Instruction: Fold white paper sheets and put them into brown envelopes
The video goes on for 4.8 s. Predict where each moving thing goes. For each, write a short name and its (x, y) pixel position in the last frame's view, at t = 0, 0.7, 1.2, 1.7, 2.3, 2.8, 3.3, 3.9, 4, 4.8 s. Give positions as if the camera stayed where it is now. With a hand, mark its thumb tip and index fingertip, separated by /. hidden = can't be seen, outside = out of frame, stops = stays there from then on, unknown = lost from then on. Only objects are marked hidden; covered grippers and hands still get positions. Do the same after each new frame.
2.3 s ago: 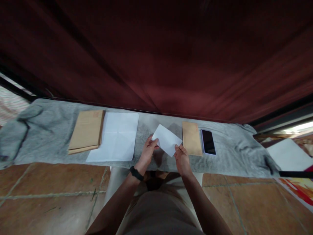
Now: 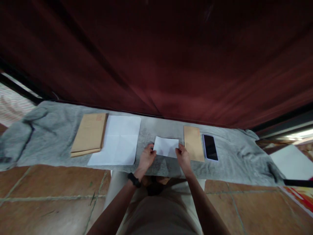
brown envelope: (90, 132) (90, 132) (90, 132) (90, 132) (88, 133) (89, 132) (89, 131) (124, 142) (126, 143) (134, 143)
left hand: (157, 152)/(156, 148) (166, 151)/(164, 142) (164, 152)/(164, 142) (160, 157)/(160, 148) (94, 134)/(77, 132) unknown
right hand: (176, 149)/(176, 145) (176, 150)/(177, 144) (166, 152)/(166, 142) (164, 155)/(162, 148) (161, 155)/(165, 145) stops

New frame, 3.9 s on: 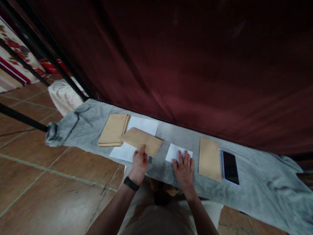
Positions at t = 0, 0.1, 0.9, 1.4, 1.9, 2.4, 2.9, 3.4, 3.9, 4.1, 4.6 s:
brown envelope: (142, 142) (144, 143) (150, 145) (144, 145) (132, 145) stops
left hand: (146, 146)/(142, 149) (147, 147)/(145, 151) (155, 162)/(165, 143) (151, 160)/(162, 141) (141, 159)/(149, 140) (170, 166)/(174, 154) (175, 160)/(175, 150) (172, 153)/(171, 144) (172, 154)/(172, 151) (173, 155)/(173, 155) (173, 158)/(173, 152)
right hand: (175, 162)/(180, 153) (175, 162)/(180, 153) (175, 161)/(180, 152) (175, 161)/(180, 152) (175, 161)/(180, 152) (176, 161)/(181, 152) (183, 163)/(185, 154) (184, 168)/(189, 158) (179, 170)/(183, 159) stops

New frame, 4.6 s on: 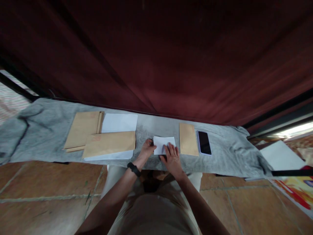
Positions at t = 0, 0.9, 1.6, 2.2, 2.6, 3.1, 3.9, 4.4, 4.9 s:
left hand: (156, 146)/(155, 141) (151, 143)/(153, 144) (151, 145)/(151, 141) (156, 149)/(154, 139) (155, 150)/(153, 140) (157, 161)/(156, 149) (156, 166)/(154, 152) (131, 152)/(128, 132) (128, 155)/(131, 133)
right hand: (162, 156)/(165, 146) (166, 139)/(163, 136) (159, 150)/(162, 141) (161, 150)/(163, 141) (161, 149)/(163, 140) (161, 149)/(164, 140) (158, 154)/(156, 146) stops

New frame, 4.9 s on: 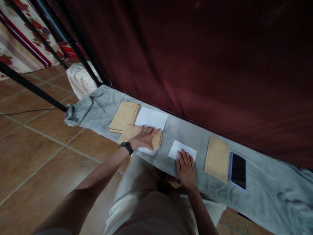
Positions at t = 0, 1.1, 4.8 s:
brown envelope: (140, 137) (153, 146) (168, 162)
left hand: (152, 150)/(159, 131) (162, 161)/(169, 138) (165, 163)/(182, 164)
right hand: (179, 162)/(178, 153) (173, 150)/(170, 148) unknown

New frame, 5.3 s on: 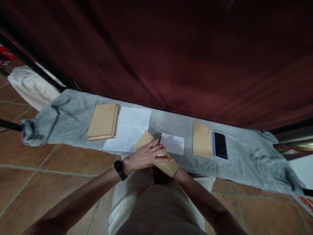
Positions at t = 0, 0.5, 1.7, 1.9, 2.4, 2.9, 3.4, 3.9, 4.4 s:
brown envelope: (156, 154) (141, 141) (134, 132) stops
left hand: (156, 161)/(173, 159) (143, 147)/(156, 135) (140, 144)/(146, 125) (156, 151)/(162, 137) (167, 157)/(166, 145) (166, 154)/(167, 145) (163, 148)/(164, 140) stops

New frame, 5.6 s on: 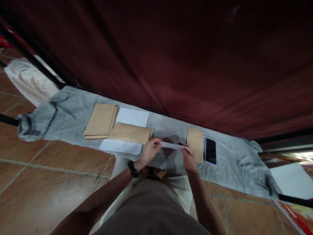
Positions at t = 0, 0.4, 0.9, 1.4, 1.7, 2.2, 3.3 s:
folded white paper: (172, 146) (169, 149) (169, 149) (168, 151) (168, 151) (166, 146) (167, 146)
left hand: (160, 145)/(163, 144) (154, 155)/(164, 151) (167, 166)/(167, 155) (166, 171)/(167, 156) (165, 170)/(166, 157) (166, 166)/(165, 153) (140, 148)/(146, 128)
right hand: (182, 148)/(179, 146) (179, 159)/(173, 152) (171, 157)/(170, 148) (172, 148)/(172, 142) (173, 144)/(172, 144) (171, 142)/(168, 138) (167, 154)/(166, 146)

